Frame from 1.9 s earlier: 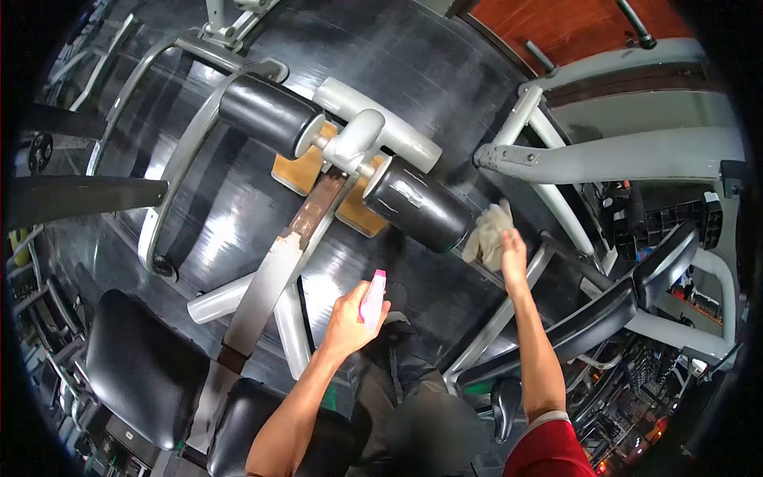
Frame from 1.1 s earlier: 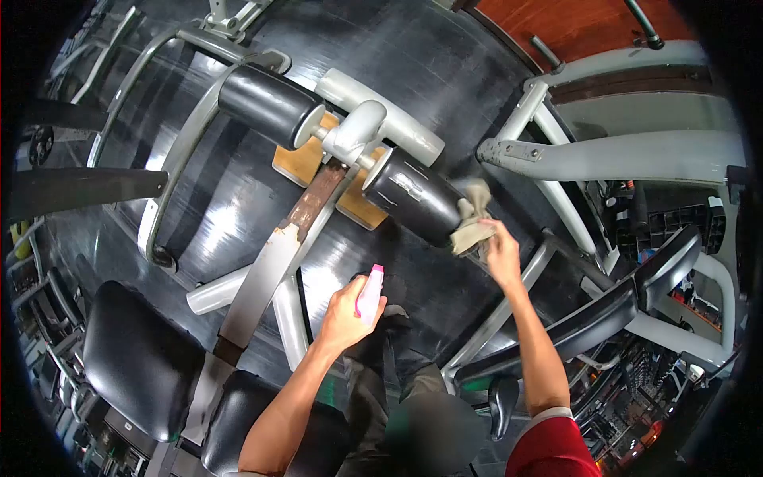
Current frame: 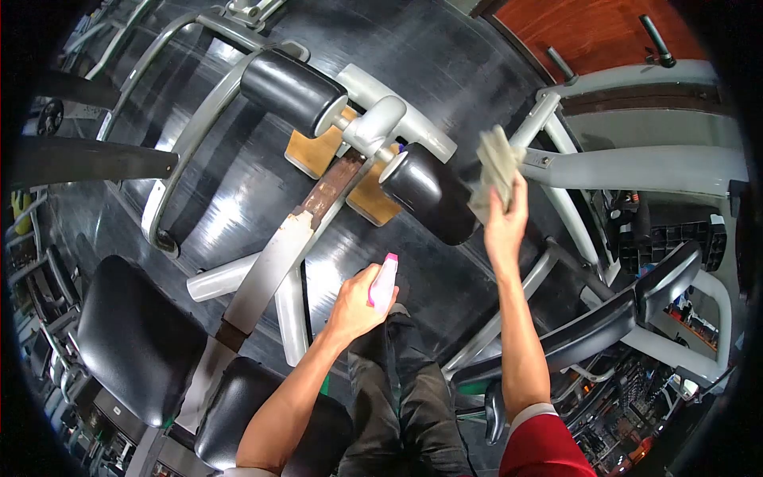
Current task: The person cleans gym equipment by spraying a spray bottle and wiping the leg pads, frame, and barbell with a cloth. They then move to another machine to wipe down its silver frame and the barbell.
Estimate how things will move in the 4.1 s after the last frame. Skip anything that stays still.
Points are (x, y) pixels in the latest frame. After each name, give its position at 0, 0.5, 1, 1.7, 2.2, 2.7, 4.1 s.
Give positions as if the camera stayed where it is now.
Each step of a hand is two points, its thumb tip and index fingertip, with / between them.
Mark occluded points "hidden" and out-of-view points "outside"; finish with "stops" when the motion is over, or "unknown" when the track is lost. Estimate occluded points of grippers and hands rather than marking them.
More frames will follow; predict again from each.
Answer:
beige cleaning cloth: (496, 171) (381, 176) (429, 228) (388, 144) (478, 238) (387, 139) (486, 225)
left hand: (394, 290)/(387, 277) (394, 289)/(386, 276) (391, 285)/(383, 274) (394, 287)/(388, 275) (395, 286)/(388, 275) (396, 286)/(389, 275) (404, 299)/(396, 290)
right hand: (492, 187)/(504, 165) (395, 204)/(384, 171) (466, 243)/(444, 225) (397, 163)/(396, 144) (488, 254)/(488, 236) (401, 165)/(402, 142) (498, 224)/(499, 219)

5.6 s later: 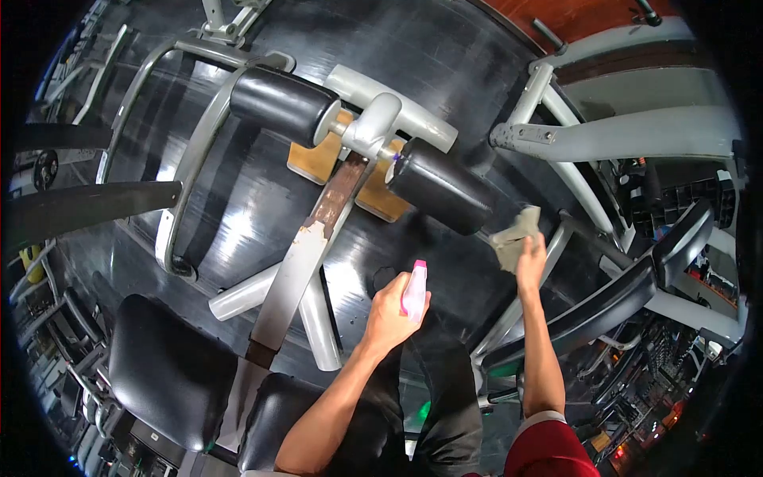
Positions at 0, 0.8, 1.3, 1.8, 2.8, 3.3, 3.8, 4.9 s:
white and pink spray bottle: (414, 291) (414, 291) (412, 288) (408, 287) (408, 288) (409, 286) (407, 286) (400, 284)
beige cleaning cloth: (514, 238) (482, 190) (397, 132) (495, 189) (482, 188) (449, 181) (409, 164) (437, 209)
right hand: (528, 237)/(529, 228) (500, 220)/(500, 202) (417, 154)/(418, 135) (500, 184)/(504, 179) (483, 217)/(492, 200) (474, 188)/(477, 173) (414, 182)/(422, 147) (459, 239)/(440, 214)

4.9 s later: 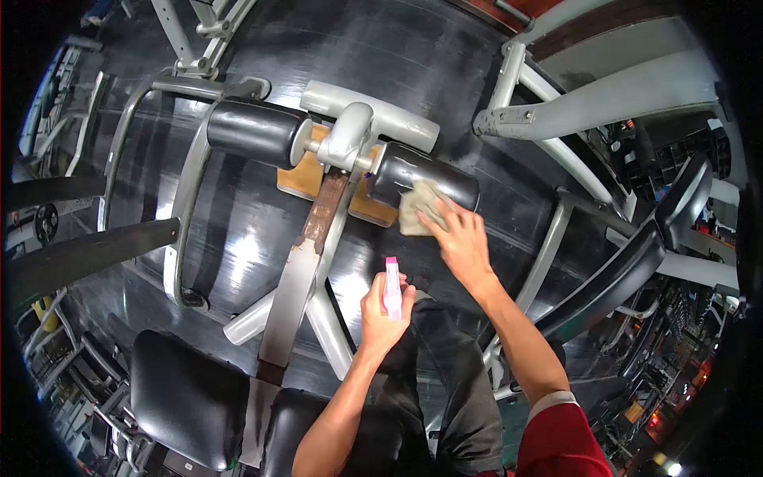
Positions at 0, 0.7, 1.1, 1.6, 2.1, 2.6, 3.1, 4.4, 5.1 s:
beige cleaning cloth: (421, 209) (367, 169) (485, 214) (365, 166) (502, 221) (374, 160) (489, 163) (439, 181) (403, 205)
right hand: (448, 236)/(423, 214) (380, 189)/(363, 171) (497, 227)/(492, 210) (380, 181)/(363, 161) (516, 215)/(507, 210) (394, 175)/(384, 156) (502, 168)/(499, 155) (466, 201)/(454, 183) (428, 226)/(420, 218)

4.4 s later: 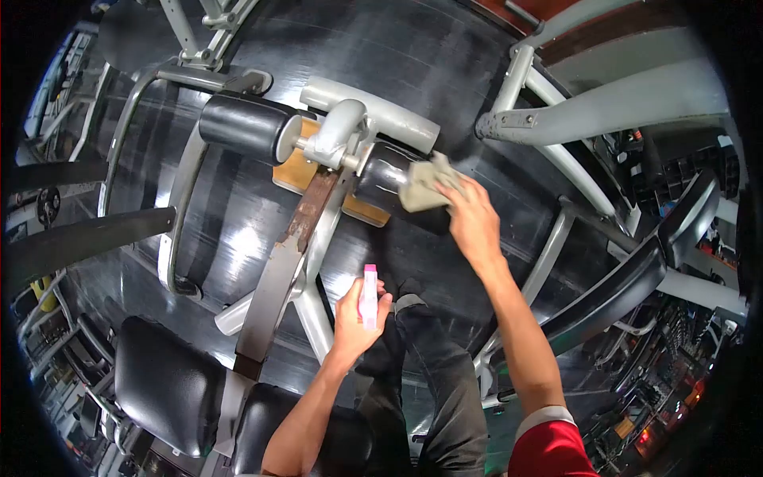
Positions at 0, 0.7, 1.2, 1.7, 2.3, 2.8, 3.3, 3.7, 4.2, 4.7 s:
beige cleaning cloth: (427, 184) (388, 206) (360, 192) (441, 252) (388, 162) (427, 127) (452, 184) (455, 160) (391, 158) (441, 205)
black cylindrical leg roller pad: (411, 184) (409, 184) (394, 181) (411, 187) (404, 192) (400, 187) (410, 186) stops
right hand: (455, 206)/(442, 186) (413, 229)/(405, 221) (390, 221)/(381, 213) (458, 267)/(444, 258) (417, 183)/(404, 170) (438, 148)/(435, 129) (475, 204)/(466, 188) (461, 174)/(463, 170) (399, 191)/(395, 177) (459, 231)/(448, 216)

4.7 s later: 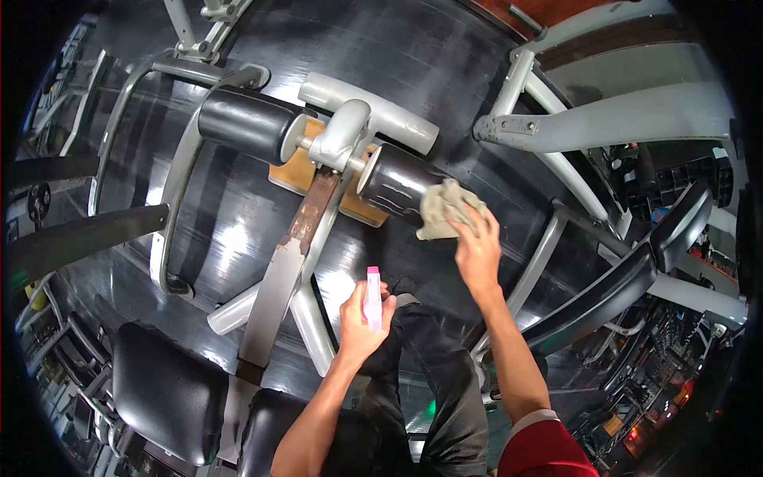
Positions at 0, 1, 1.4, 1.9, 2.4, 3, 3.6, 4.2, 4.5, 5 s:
beige cleaning cloth: (446, 210) (462, 202) (386, 141) (510, 227) (384, 169) (455, 167) (471, 200) (380, 161) (464, 209) (360, 153)
right hand: (462, 236)/(453, 221) (486, 227)/(475, 208) (400, 155)/(395, 142) (515, 222)/(511, 218) (420, 197)/(397, 176) (466, 177)/(466, 174) (485, 220)/(507, 185) (395, 183)/(386, 152) (482, 229)/(470, 205) (384, 169)/(367, 148)

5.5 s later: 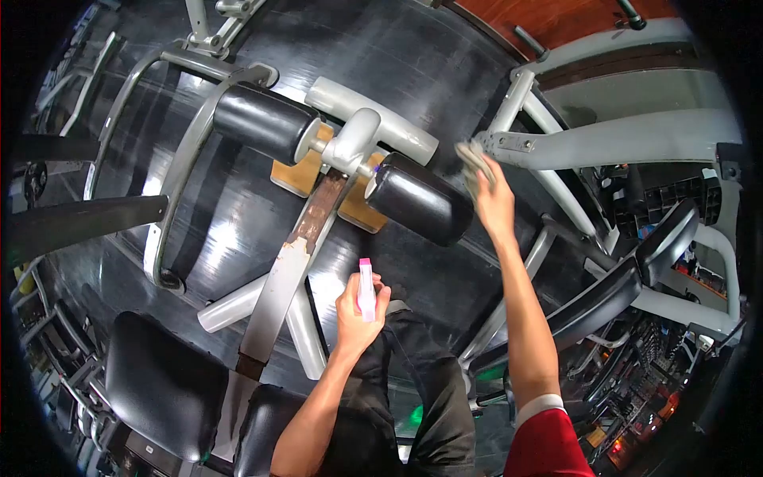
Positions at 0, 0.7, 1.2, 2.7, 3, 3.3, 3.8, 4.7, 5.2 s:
white and pink spray bottle: (366, 290) (371, 293) (368, 298) (377, 226) (362, 241) (339, 268) (338, 260) (326, 255) (327, 267)
beige cleaning cloth: (475, 167) (420, 165) (420, 167) (418, 171) (419, 160) (378, 99) (336, 115) (347, 181) (343, 113)
black cylindrical leg roller pad: (418, 199) (408, 196) (405, 191) (406, 197) (406, 199) (400, 201) stops
left hand: (384, 288)/(377, 280) (388, 288)/(377, 280) (386, 291)/(376, 285) (403, 212)/(393, 222) (388, 236)/(376, 236) (365, 263)/(356, 257) (360, 255)/(351, 245) (348, 248)/(341, 238) (351, 261)/(341, 243)
right hand: (480, 172)/(483, 154) (427, 184)/(429, 160) (424, 191)/(424, 163) (425, 196)/(422, 167) (429, 173)/(427, 153) (388, 121)/(384, 93) (353, 130)/(344, 104) (377, 188)/(345, 174) (361, 117)/(350, 107)

